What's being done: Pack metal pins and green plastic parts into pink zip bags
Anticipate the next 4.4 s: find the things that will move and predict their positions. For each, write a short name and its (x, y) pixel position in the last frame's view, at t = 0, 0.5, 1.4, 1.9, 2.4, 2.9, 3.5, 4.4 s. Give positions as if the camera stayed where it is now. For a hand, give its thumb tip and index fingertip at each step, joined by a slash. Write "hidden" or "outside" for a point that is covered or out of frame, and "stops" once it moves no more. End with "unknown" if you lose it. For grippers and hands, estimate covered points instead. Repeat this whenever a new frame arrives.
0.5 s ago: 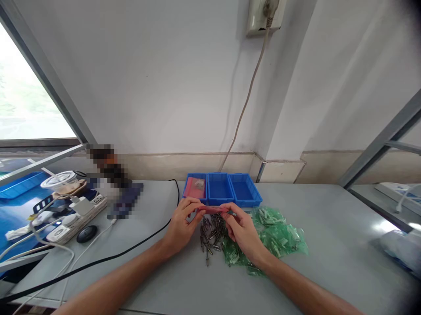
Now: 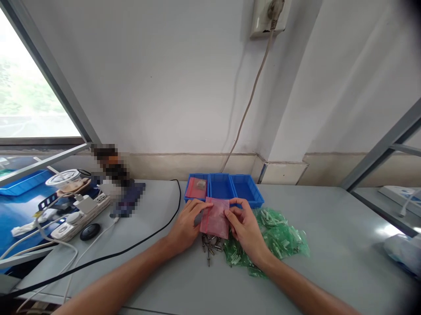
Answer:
pink zip bag: (215, 217) (209, 207) (197, 188) stops
bunch of metal pins: (212, 241) (212, 241) (213, 237) (216, 230) (215, 229) (214, 223) (215, 222) (218, 226)
left hand: (205, 216)/(212, 206) (201, 204)/(197, 193) (191, 194)/(194, 187) (199, 202)/(201, 188) (215, 264)/(209, 231) (212, 230)/(208, 218) (209, 222)/(207, 220) (208, 219)/(207, 221)
right hand: (225, 208)/(229, 204) (220, 213)/(218, 215) (208, 244)/(202, 232) (214, 235)/(208, 230) (222, 224)/(217, 214) (221, 221)/(217, 216) (219, 222)/(218, 222) (221, 208)/(217, 211)

